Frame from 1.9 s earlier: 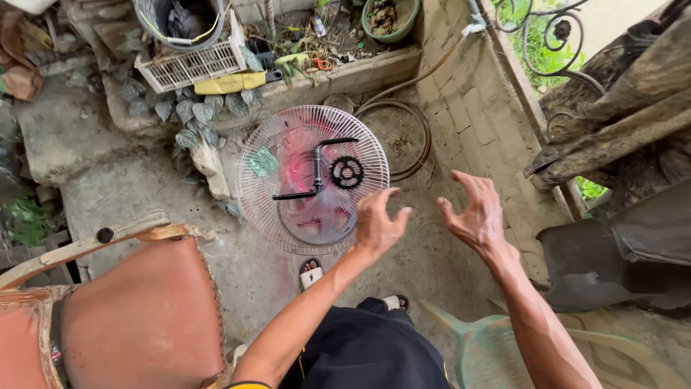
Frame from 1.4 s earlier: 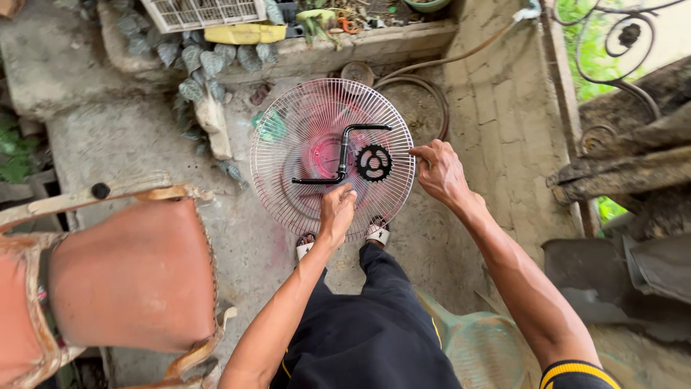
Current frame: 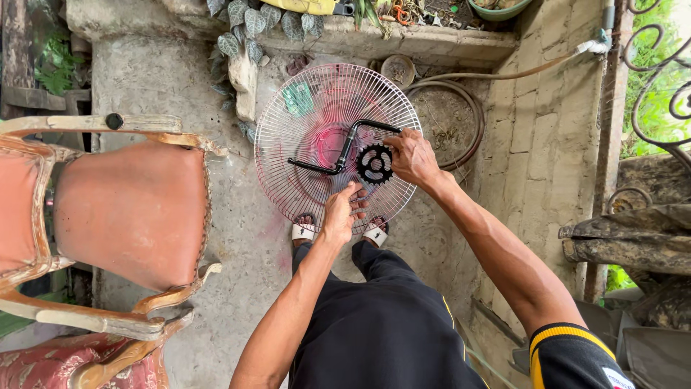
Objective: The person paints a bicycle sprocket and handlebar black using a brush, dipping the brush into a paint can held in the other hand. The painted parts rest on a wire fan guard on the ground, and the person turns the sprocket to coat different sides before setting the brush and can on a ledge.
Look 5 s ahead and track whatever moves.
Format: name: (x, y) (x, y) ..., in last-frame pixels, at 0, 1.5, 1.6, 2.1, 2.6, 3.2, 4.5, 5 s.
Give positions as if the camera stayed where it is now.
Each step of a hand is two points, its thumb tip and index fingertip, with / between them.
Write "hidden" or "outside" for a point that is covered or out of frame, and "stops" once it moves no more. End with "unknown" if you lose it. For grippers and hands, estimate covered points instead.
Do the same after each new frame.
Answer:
bicycle sprocket: (376, 164) (376, 165) (376, 166) (381, 172) (382, 177) (387, 173) (386, 184) (385, 178)
right hand: (394, 145)/(382, 137) (396, 143)/(384, 142) (398, 145)/(386, 145) (397, 155)/(396, 154) (403, 161)/(406, 165) (411, 160)/(410, 168) (410, 172)/(412, 178) (407, 174)/(409, 178)

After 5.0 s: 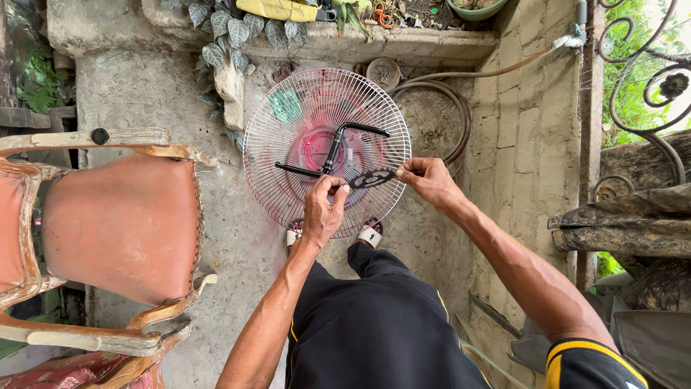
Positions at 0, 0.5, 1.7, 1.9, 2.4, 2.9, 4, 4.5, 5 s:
left hand: (346, 187)/(344, 186) (348, 182)/(345, 181) (354, 184)/(353, 181) (354, 183)/(352, 181) (355, 183)/(353, 180) (353, 182)/(351, 178) (352, 182)/(353, 179) (378, 181)/(381, 182) (463, 244)/(469, 250)
right hand: (396, 174)/(398, 177) (393, 169)/(395, 174) (397, 173)/(397, 170) (396, 173)/(395, 168) (396, 173)/(395, 168) (395, 172)/(394, 167) (394, 171)/(394, 166) (433, 177)/(422, 176) (501, 300)/(496, 291)

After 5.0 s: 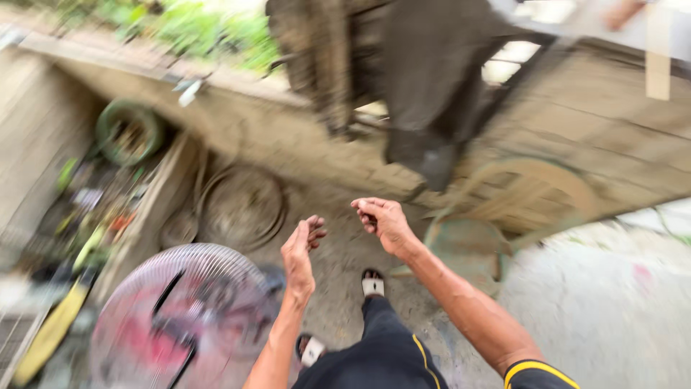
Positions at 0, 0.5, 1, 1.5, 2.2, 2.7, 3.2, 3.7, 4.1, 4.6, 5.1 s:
small can of black paint: hidden (623, 10) (623, 10) (619, 10) (434, 121) (256, 291) (215, 342) (211, 340) (211, 338) (205, 337) (216, 331)
long wooden paintbrush: hidden (650, 45) (650, 45) (647, 48) (539, 75) (320, 174) (253, 260) (221, 296) (217, 294) (238, 251) (269, 225)
left hand: (302, 225)/(316, 218) (451, 159)/(439, 144) (583, 58)/(560, 11) (605, 45)/(597, 8) (442, 140)/(414, 116) (283, 277)/(249, 277) (246, 322)/(208, 331) (243, 317)/(204, 328) (244, 314)/(206, 326) (236, 315)/(202, 328) (246, 313)/(212, 323)
right hand: (362, 204)/(355, 205) (552, 152)/(580, 149) (580, 97)/(638, 84) (605, 80)/(629, 66) (606, 92)/(585, 91) (336, 160)/(316, 156) (255, 266)/(251, 267) (226, 306)/(221, 302) (223, 305)/(218, 301) (240, 271)/(239, 267) (263, 235)/(258, 233)

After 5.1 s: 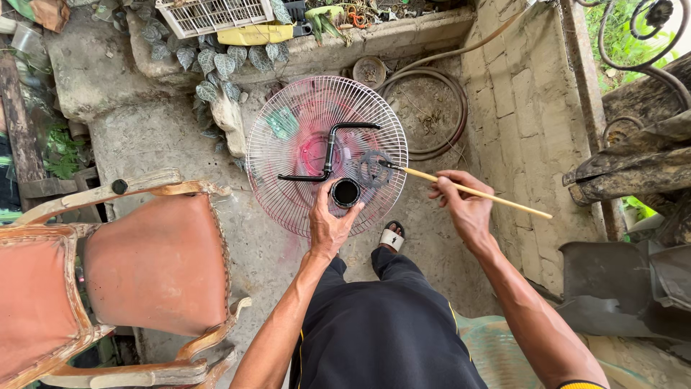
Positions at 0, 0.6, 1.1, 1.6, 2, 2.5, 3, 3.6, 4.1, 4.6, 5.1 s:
long wooden paintbrush: (466, 189) (423, 190) (426, 188) (428, 192) (430, 194) (425, 192) (423, 190) (423, 190) (442, 175) (444, 178) (451, 185)
right hand: (441, 180)/(438, 173) (405, 185)/(401, 174) (405, 182)/(403, 172) (407, 186)/(405, 177) (409, 188)/(406, 178) (402, 183)/(400, 173) (402, 182)/(399, 172) (405, 184)/(401, 174) (422, 168)/(419, 165) (426, 170)/(423, 169) (435, 176)/(433, 175)

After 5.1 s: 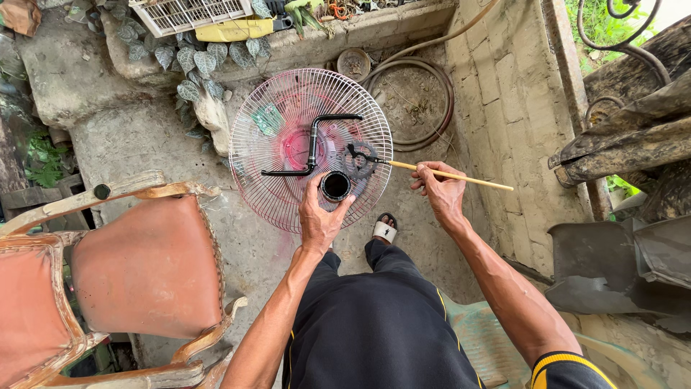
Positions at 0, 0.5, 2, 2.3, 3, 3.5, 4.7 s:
small can of black paint: (335, 187) (334, 187) (332, 187) (332, 184) (331, 158) stops
long wooden paintbrush: (437, 173) (431, 169) (429, 155) (423, 155) (427, 156) (427, 156) (432, 161)
left hand: (353, 198)/(329, 174) (352, 198)/(328, 174) (351, 197)/(326, 174) (351, 194)/(327, 171) (351, 168)/(325, 144) stops
right hand: (420, 165)/(419, 164) (411, 161)/(409, 160) (408, 147)/(405, 144) (400, 148)/(397, 145) (407, 149)/(404, 145) (406, 148)/(404, 145) (413, 151)/(410, 148)

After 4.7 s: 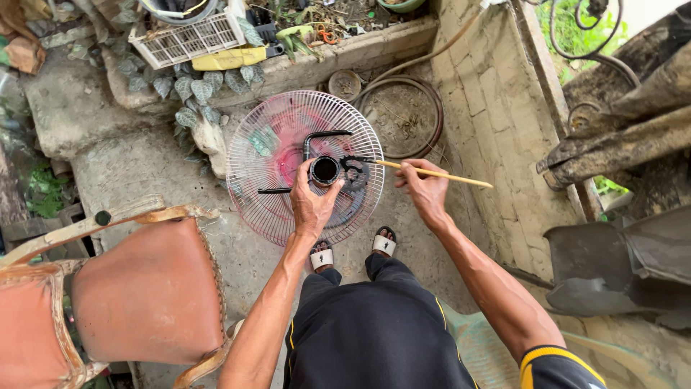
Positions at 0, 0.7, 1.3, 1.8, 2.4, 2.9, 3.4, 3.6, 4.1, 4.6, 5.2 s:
small can of black paint: (324, 172) (340, 175) (344, 175) (316, 184) (307, 194) (304, 195) (305, 195) (305, 194) (308, 193) stops
long wooden paintbrush: (422, 171) (418, 164) (416, 166) (442, 168) (398, 198) (395, 203) (394, 200) (395, 205) (396, 201) (393, 213) (397, 209)
left hand: (342, 181)/(318, 160) (356, 186)/(332, 161) (360, 187)/(336, 161) (334, 191)/(306, 173) (326, 201)/(299, 182) (322, 203)/(296, 183) (324, 203)/(297, 184) (324, 202)/(297, 183) (326, 202)/(300, 183) stops
right hand: (403, 162)/(400, 159) (376, 167)/(378, 161) (376, 169)/(378, 162) (406, 166)/(402, 162) (375, 188)/(374, 177) (370, 191)/(369, 182) (371, 189)/(370, 180) (371, 192)/(369, 183) (373, 190)/(371, 182) (368, 200)/(367, 192) (371, 198)/(370, 189)

